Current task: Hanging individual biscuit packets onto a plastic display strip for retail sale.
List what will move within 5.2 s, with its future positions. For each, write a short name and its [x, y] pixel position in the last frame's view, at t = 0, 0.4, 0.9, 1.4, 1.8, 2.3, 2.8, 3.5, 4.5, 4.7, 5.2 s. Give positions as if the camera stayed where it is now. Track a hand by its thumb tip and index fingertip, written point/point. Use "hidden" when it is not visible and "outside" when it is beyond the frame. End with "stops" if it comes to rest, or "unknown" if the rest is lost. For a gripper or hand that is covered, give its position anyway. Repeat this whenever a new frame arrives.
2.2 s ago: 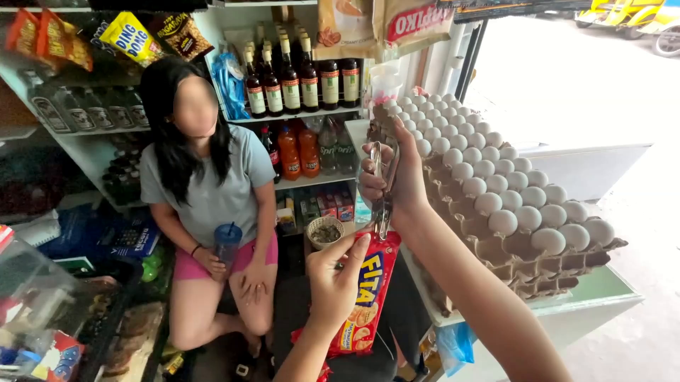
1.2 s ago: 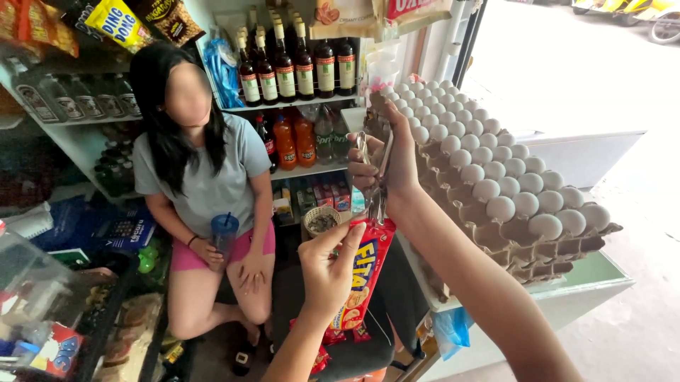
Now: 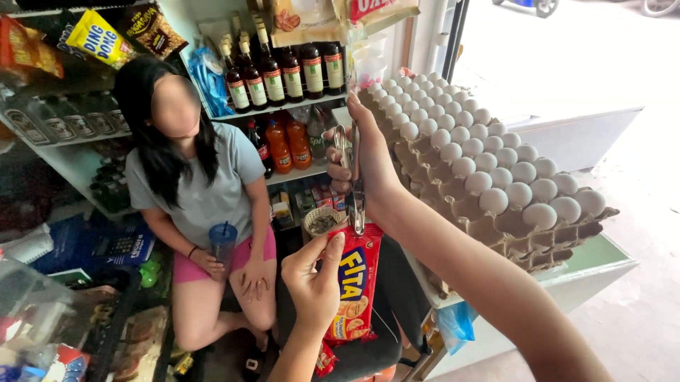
metal hole punch: [353, 180] [353, 180] [337, 184] [335, 179] [394, 164] [344, 224] [340, 230] [380, 341] [382, 273] [381, 267] [383, 248]
red Fita biscuit packet: [351, 282] [351, 281] [335, 267] [334, 273] [331, 283] [308, 287] [284, 282] [313, 350] [317, 357] stops
red Fita biscuit packet: hidden hidden [359, 321] [359, 321] [359, 321] [359, 321] [359, 321] [360, 318] [325, 262] [316, 254] [315, 254]
left hand: [339, 243]/[344, 230] [338, 243]/[342, 231] [349, 185]/[302, 134] [357, 204]/[319, 144] [350, 259]/[352, 254] [337, 263]/[330, 256] [297, 289]/[291, 283] [320, 352]/[302, 349] [323, 247]/[322, 242] [305, 240]/[306, 232] [270, 254]/[275, 241]
right hand: [351, 97]/[330, 141] [353, 101]/[332, 140] [313, 149]/[316, 146] [310, 161]/[315, 158] [431, 89]/[416, 50] [313, 246]/[311, 242] [319, 218]/[324, 218] [360, 338]/[380, 337] [361, 275]/[371, 262] [360, 261]/[360, 264] [368, 234]/[366, 242]

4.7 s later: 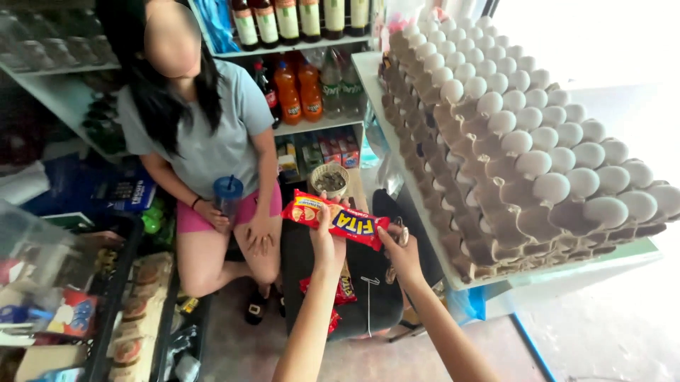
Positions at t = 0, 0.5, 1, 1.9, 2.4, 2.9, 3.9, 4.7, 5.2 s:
metal hole punch: [398, 236] [405, 218] [407, 204] [422, 173] [409, 168] [399, 164] [385, 159] stops
red Fita biscuit packet: [336, 220] [337, 222] [327, 206] [344, 269] [362, 281] [367, 287] [373, 283] stops
left hand: [323, 203]/[324, 194] [289, 216]/[292, 201] [268, 204]/[270, 210] [339, 205]/[346, 210] [366, 207]/[374, 209] [370, 214]/[379, 213] [361, 213]/[370, 225] [360, 212]/[373, 222] [355, 215]/[368, 225]
right hand: [378, 228]/[378, 230] [390, 202]/[388, 210] [389, 191]/[389, 201] [461, 142]/[446, 124] [481, 129]/[406, 112] [456, 93]/[387, 113] [413, 74]/[365, 120] [406, 71]/[364, 116] [404, 69]/[358, 117]

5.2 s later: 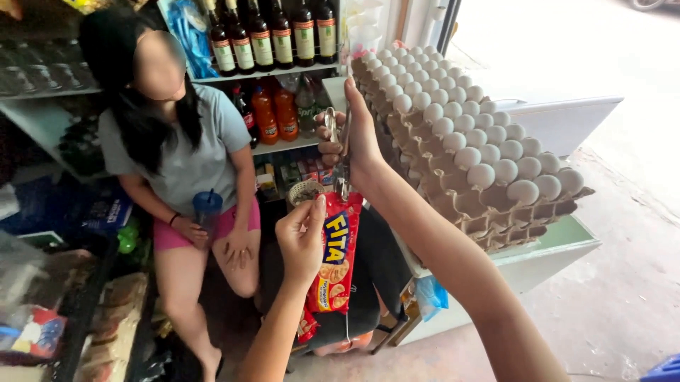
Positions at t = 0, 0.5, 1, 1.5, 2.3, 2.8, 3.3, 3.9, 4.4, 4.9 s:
metal hole punch: [339, 152] [339, 155] [339, 156] [340, 160] [341, 159] [336, 166] [332, 165] [398, 136] [331, 185] [342, 252]
red Fita biscuit packet: [334, 253] [333, 254] [333, 254] [332, 256] [333, 255] [343, 240] [350, 252] [333, 249] [309, 247] [264, 297]
left hand: [321, 205]/[334, 215] [323, 206]/[317, 232] [324, 208]/[324, 226] [324, 213]/[322, 230] [324, 213]/[326, 228] [318, 197]/[300, 153] [334, 155]/[313, 122] [350, 236]/[352, 227] [332, 229]/[327, 228] [271, 278]/[260, 281]
right hand: [351, 75]/[319, 118] [349, 82]/[321, 124] [347, 86]/[322, 126] [349, 90]/[323, 129] [348, 90]/[324, 128] [322, 113]/[322, 131] [310, 153]/[315, 154] [430, 68]/[430, 34] [307, 205]/[309, 199] [324, 246]/[331, 252]

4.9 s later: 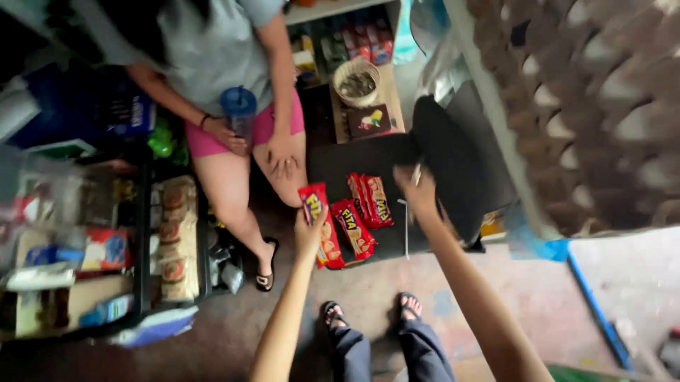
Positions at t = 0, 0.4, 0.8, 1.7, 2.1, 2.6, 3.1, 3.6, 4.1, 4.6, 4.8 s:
metal hole punch: [416, 175] [399, 231] [397, 221] [367, 193] [392, 194] [403, 203] [404, 205] [427, 204] [478, 176] [485, 170] [457, 190]
red Fita biscuit packet: [320, 223] [356, 232] [359, 232] [354, 229] [348, 230] [352, 217] [362, 210] hidden hidden hidden hidden
red Fita biscuit packet: hidden hidden hidden hidden hidden [372, 199] [379, 195] [385, 181] [374, 161] [384, 189] [412, 236]
bunch of red Fita biscuit packets: [371, 201] [371, 201] [375, 198] [378, 199] [388, 195] [391, 194] stops
left hand: [327, 205]/[314, 204] [357, 224]/[352, 227] [371, 226]/[346, 222] [372, 237]/[340, 230] [367, 234]/[333, 223] [372, 219]/[342, 204] [390, 214]/[368, 196] [393, 171]/[390, 165] [300, 161]/[307, 157] [330, 198]/[303, 171] [422, 194]/[431, 192]
right hand: [392, 169]/[400, 173] [386, 227]/[397, 227] [382, 218]/[396, 220] [367, 206]/[362, 187] [375, 211]/[389, 186] [381, 217]/[392, 204] [389, 213]/[396, 208] [400, 204]/[406, 204] [460, 156]/[446, 166] [456, 150]/[456, 167] [419, 178]/[436, 189]

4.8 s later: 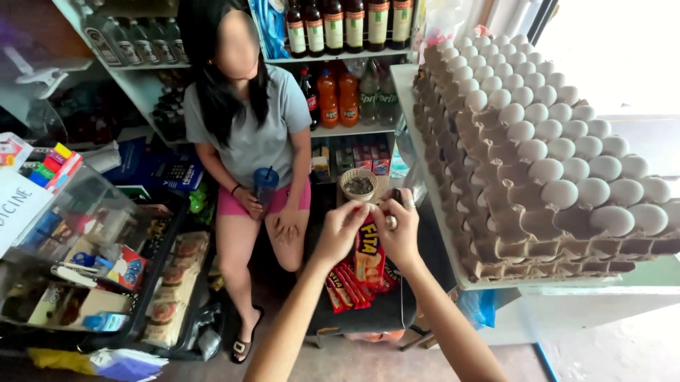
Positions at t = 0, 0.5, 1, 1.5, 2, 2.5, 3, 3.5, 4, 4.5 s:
metal hole punch: [392, 214] [441, 180] [429, 179] [407, 167] [405, 155] [406, 153] [409, 158] outside hidden hidden
red Fita biscuit packet: [369, 249] [367, 250] [373, 256] [379, 265] [381, 261] [382, 261] [383, 261] [350, 254] [371, 250] [366, 247]
left hand: [368, 205]/[375, 208] [377, 199]/[380, 212] [390, 203]/[391, 215] [389, 204]/[392, 215] [384, 197]/[392, 203] [388, 192]/[394, 201] [387, 197]/[394, 203] [365, 185]/[379, 192] [410, 192]/[415, 208] [395, 189]/[404, 206]
right hand: [371, 204]/[381, 213] [523, 158]/[468, 127] [493, 159]/[444, 124] [435, 105]/[397, 127] [425, 89]/[391, 116] [423, 90]/[393, 118] [424, 89]/[397, 118] outside outside outside

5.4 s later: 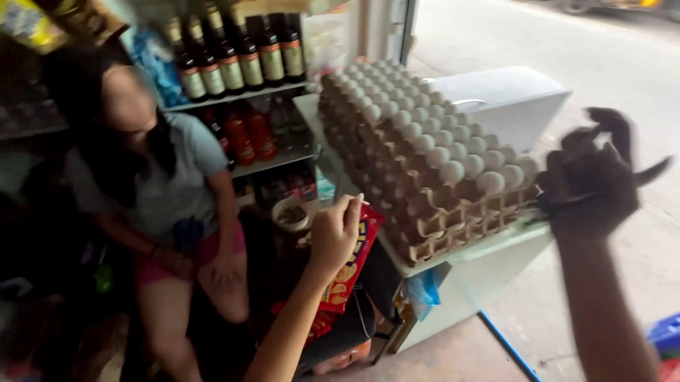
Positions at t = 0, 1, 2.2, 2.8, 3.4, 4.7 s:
metal hole punch: [568, 196] [341, 176] [334, 172] [332, 175] [332, 175] [331, 183]
red Fita biscuit packet: [348, 258] [330, 281] [332, 280] stops
left hand: [358, 200]/[360, 211] [329, 220]/[332, 222] [326, 212]/[331, 224] [319, 216]/[324, 234] [324, 216]/[321, 244] [331, 227]/[326, 250]
right hand: [604, 151]/[596, 117] [365, 107]/[327, 134] [335, 106]/[315, 144] [334, 106]/[313, 144] [330, 112]/[314, 149] [325, 123]/[312, 159]

